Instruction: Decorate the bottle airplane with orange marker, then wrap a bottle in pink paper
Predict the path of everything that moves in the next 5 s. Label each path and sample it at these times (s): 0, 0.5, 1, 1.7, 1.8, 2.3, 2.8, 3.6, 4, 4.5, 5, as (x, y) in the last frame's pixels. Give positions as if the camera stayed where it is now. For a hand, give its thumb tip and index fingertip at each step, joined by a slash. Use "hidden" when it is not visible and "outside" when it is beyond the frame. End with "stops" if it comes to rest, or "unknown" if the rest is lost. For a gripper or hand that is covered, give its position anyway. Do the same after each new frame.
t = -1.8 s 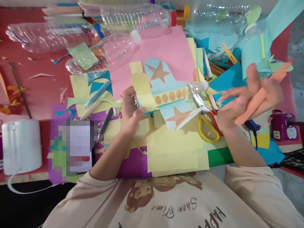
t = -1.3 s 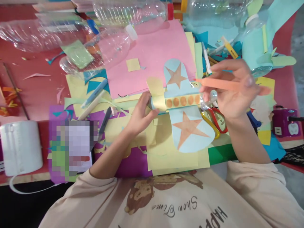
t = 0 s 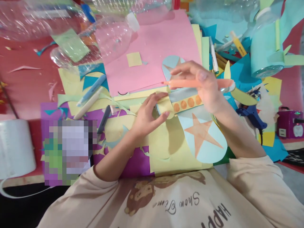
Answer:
bottle airplane with blue star wings: (189, 101) (189, 102) (189, 102) (189, 101) (189, 101) (189, 100) (188, 100) (183, 89) stops
orange marker: (197, 84) (193, 92) (186, 98) (184, 99) (185, 98) (190, 92) (194, 90) (196, 94) (194, 96) (195, 95) (193, 99)
left hand: (169, 112)/(168, 96) (172, 115)/(167, 96) (172, 118)/(168, 97) (172, 117)/(168, 96) (172, 118)/(168, 96) (171, 117)/(167, 95) (172, 117)/(167, 95) (168, 112)/(163, 89) stops
right hand: (191, 70)/(173, 80) (161, 95)/(173, 102) (157, 102)/(171, 108) (160, 102)/(176, 107) (162, 101)/(178, 107) (169, 95)/(184, 101) (171, 91)/(188, 99) (174, 91)/(185, 99) (173, 92)/(185, 100) (173, 91)/(185, 100) (171, 96)/(183, 103)

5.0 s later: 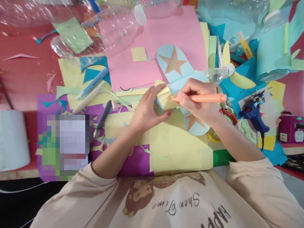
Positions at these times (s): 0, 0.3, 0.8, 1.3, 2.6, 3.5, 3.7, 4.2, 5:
orange marker: (199, 98) (197, 101) (192, 105) (189, 107) (191, 105) (193, 98) (193, 98) (196, 98) (196, 100)
right hand: (176, 94)/(188, 102) (176, 99)/(185, 106) (173, 104)/(181, 109) (171, 107)/(177, 112) (171, 104)/(181, 110) (170, 97)/(176, 102) (170, 98)/(176, 102) (174, 96)/(185, 103) (176, 100)/(194, 104)

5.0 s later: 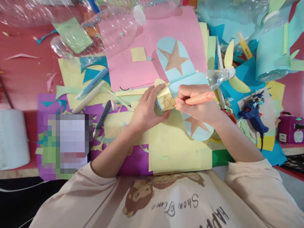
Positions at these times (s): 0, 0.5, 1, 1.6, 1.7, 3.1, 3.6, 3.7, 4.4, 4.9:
orange marker: (195, 100) (202, 96) (188, 101) (190, 102) (192, 102) (195, 100) (201, 92) (196, 96) stops
right hand: (175, 100)/(192, 105) (179, 97)/(191, 104) (164, 103)/(174, 107) (167, 101)/(180, 108) (169, 101)/(182, 107) (177, 102)/(195, 105) (176, 90)/(188, 100) (172, 95)/(183, 102) (170, 96)/(182, 103) (172, 94)/(185, 103)

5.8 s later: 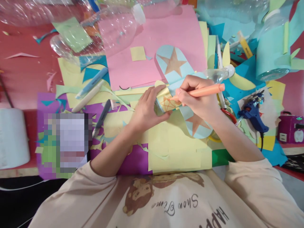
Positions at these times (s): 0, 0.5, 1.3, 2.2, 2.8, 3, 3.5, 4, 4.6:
orange marker: (199, 92) (200, 92) (200, 93) (199, 93) (192, 99) (192, 99) (193, 98) stops
right hand: (175, 90)/(188, 102) (175, 91)/(188, 101) (175, 89)/(188, 100) (176, 90)/(189, 102) (170, 96)/(181, 104) (169, 98)/(181, 105) (170, 96)/(182, 104) (171, 95)/(183, 104) (172, 93)/(184, 102)

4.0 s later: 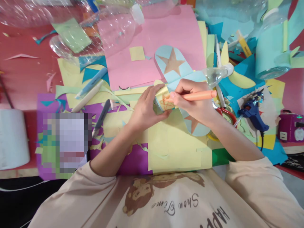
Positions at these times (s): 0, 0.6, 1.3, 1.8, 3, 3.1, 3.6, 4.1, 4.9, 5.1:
right hand: (171, 94)/(182, 103) (171, 92)/(183, 101) (171, 92)/(183, 101) (171, 91)/(185, 101) (172, 92)/(187, 101) (172, 93)/(188, 101) (173, 91)/(187, 101) (173, 91)/(184, 103) (169, 102)/(181, 109) (170, 98)/(181, 106)

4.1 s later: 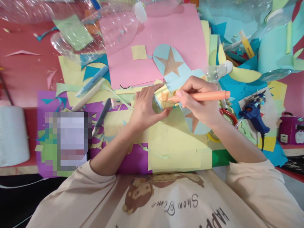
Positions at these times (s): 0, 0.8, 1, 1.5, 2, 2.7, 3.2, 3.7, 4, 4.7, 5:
bottle airplane with blue star wings: (186, 85) (186, 85) (186, 85) (186, 85) (186, 85) (186, 85) (186, 85) (186, 85) (186, 85) (191, 92) (191, 92)
orange marker: (200, 97) (193, 103) (194, 100) (194, 101) (193, 102) (192, 103) (196, 100) (192, 103) stops
left hand: (172, 109)/(164, 87) (171, 109)/(165, 87) (172, 109)/(165, 87) (171, 109)/(164, 86) (171, 109)/(164, 87) (170, 109)/(164, 87) (171, 109)/(164, 87) (170, 109)/(164, 87) (170, 108)/(165, 87) (173, 113)/(170, 90) (171, 112)/(171, 91)
right hand: (175, 91)/(186, 103) (170, 102)/(182, 110) (172, 98)/(183, 107) (172, 99)/(183, 108) (172, 100)/(183, 108) (170, 102)/(182, 109) (174, 96)/(187, 106) (171, 101)/(183, 110) (169, 103)/(182, 110) (167, 101)/(178, 108) (166, 102)/(177, 108)

